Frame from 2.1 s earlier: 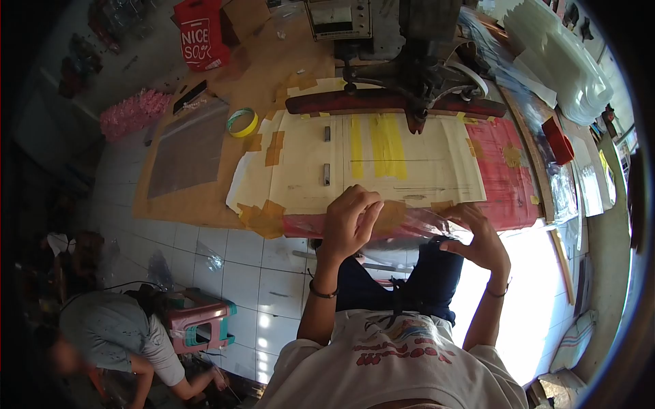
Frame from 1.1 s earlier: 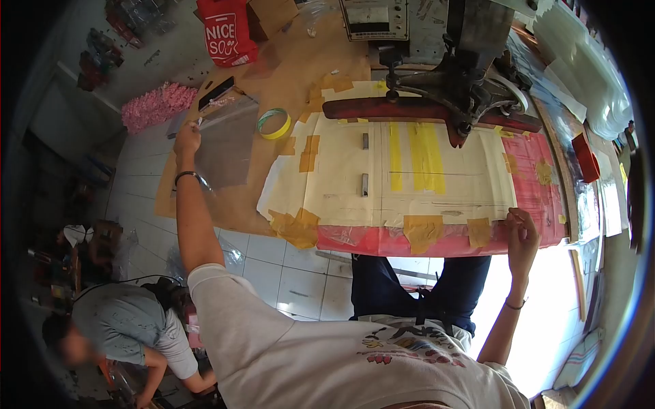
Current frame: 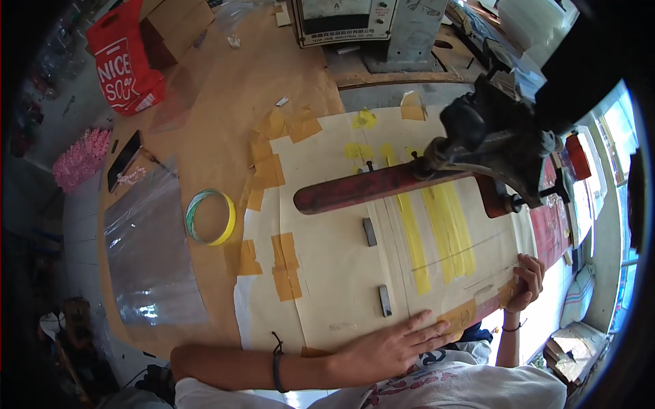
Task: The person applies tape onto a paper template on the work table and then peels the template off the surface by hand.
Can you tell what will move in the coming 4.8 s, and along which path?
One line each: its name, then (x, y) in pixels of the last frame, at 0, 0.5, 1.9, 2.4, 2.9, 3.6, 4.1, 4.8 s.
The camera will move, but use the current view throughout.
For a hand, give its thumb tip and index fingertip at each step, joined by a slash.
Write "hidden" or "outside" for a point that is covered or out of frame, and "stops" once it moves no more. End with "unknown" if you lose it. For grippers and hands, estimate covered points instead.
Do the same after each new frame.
left hand: (405, 359)/(431, 347) (401, 356)/(424, 341) (397, 352)/(406, 340) (405, 375)/(414, 356) (321, 337)/(285, 313) (297, 323)/(254, 309) stops
right hand: (528, 293)/(517, 271) (529, 292)/(520, 275) (531, 286)/(517, 272) (528, 293)/(516, 282) (537, 257)/(544, 239) (526, 182)/(522, 163) (527, 184)/(522, 161) (530, 187)/(523, 164)

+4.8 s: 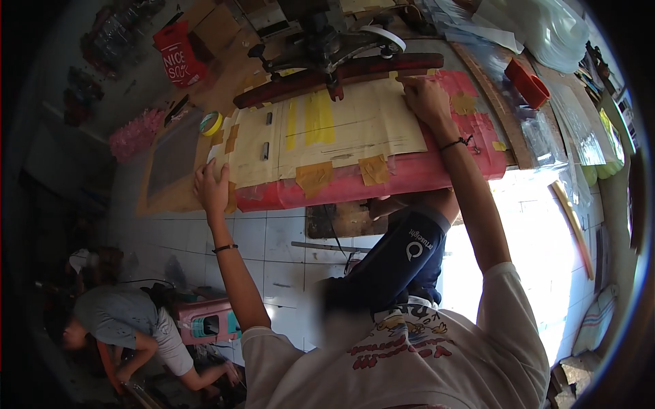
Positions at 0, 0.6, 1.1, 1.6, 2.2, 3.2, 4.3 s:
left hand: (227, 166)/(213, 160) (225, 166)/(213, 160) (225, 166)/(215, 160) (225, 167)/(215, 159) (229, 169)/(223, 162) (272, 186)/(263, 172) (323, 198)/(313, 178)
right hand: (408, 89)/(399, 75) (405, 89)/(397, 82) (403, 89)/(395, 86) (409, 77)/(403, 76) (502, 164)/(501, 153) (405, 140)/(422, 123) (406, 138)/(421, 132)

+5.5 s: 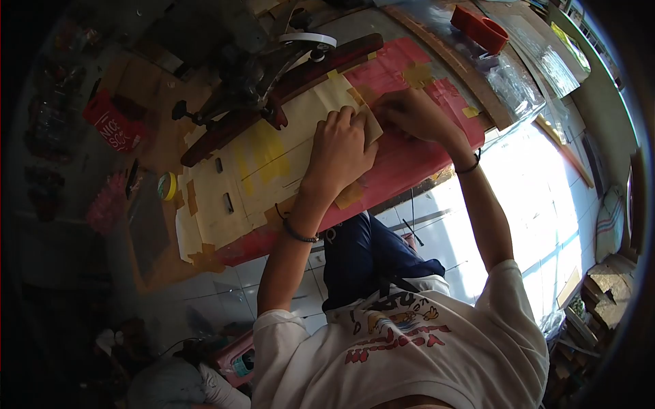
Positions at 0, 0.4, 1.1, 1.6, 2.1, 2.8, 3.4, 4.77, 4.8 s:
left hand: (371, 139)/(359, 118) (358, 124)/(346, 115) (349, 116)/(344, 112) (340, 114)/(340, 116) (364, 115)/(360, 114) (357, 101)/(355, 99) (363, 111)/(359, 110) (360, 94)/(354, 93) (360, 93)/(353, 92)

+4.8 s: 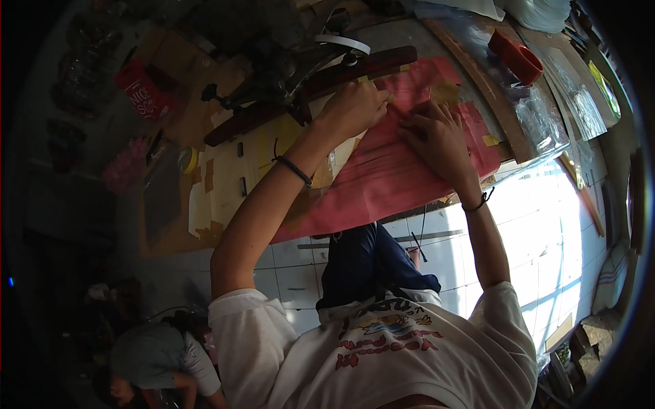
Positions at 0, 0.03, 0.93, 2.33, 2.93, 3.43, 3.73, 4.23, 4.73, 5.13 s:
left hand: (385, 104)/(380, 102) (385, 104)/(379, 102) (374, 96)/(367, 95) (380, 101)/(367, 101) (354, 95)/(346, 102) (350, 93)/(346, 103) (349, 93)/(348, 102) (347, 94)/(346, 104) (351, 96)/(348, 105) (361, 99)/(352, 100)
right hand: (405, 133)/(407, 122) (404, 133)/(407, 122) (406, 133)/(409, 124) (396, 89)/(396, 82) (392, 85)/(397, 81) (390, 87)/(395, 81) (390, 88)/(394, 80) (387, 88)/(394, 83) stops

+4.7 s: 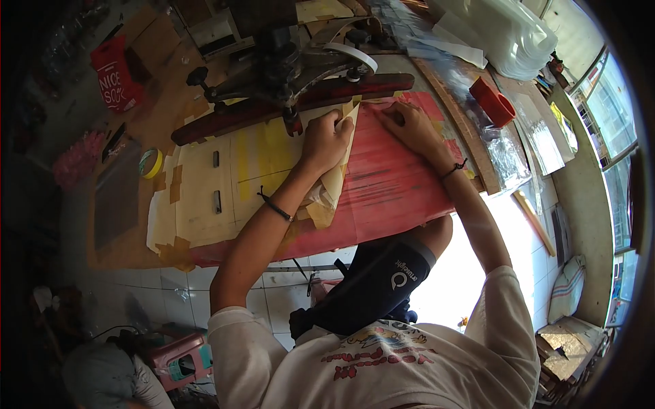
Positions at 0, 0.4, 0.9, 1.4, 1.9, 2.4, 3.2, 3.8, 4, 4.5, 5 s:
left hand: (350, 120)/(343, 128) (360, 124)/(349, 124) (359, 120)/(348, 120) (361, 122)/(346, 124) (357, 123)/(343, 124) (357, 124)/(342, 127) (363, 147)/(356, 141) (361, 143)/(351, 130) (362, 143)/(352, 129) (349, 131)/(342, 123) (361, 132)/(359, 134)

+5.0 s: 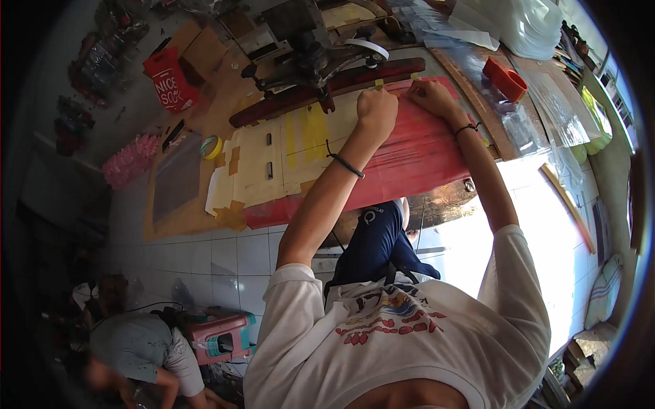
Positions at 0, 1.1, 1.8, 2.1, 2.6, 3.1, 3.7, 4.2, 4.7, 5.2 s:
cream paper template with yellow tape: (299, 151) (305, 161) (240, 212) (166, 146) (100, 144) (101, 156) (179, 187) (164, 192) (174, 188) (177, 192)
left hand: (382, 110)/(381, 111) (398, 127)/(396, 126) (286, 215)/(277, 198) (67, 153)/(70, 146) unknown
right hand: (409, 95)/(410, 92) (409, 93)/(411, 90) (408, 95)/(411, 91) (409, 93)/(411, 90) (408, 94)/(411, 91) (409, 94)/(410, 90) (409, 94)/(411, 92) (411, 115)/(410, 101) (412, 114)/(412, 99) (411, 120)/(411, 100)

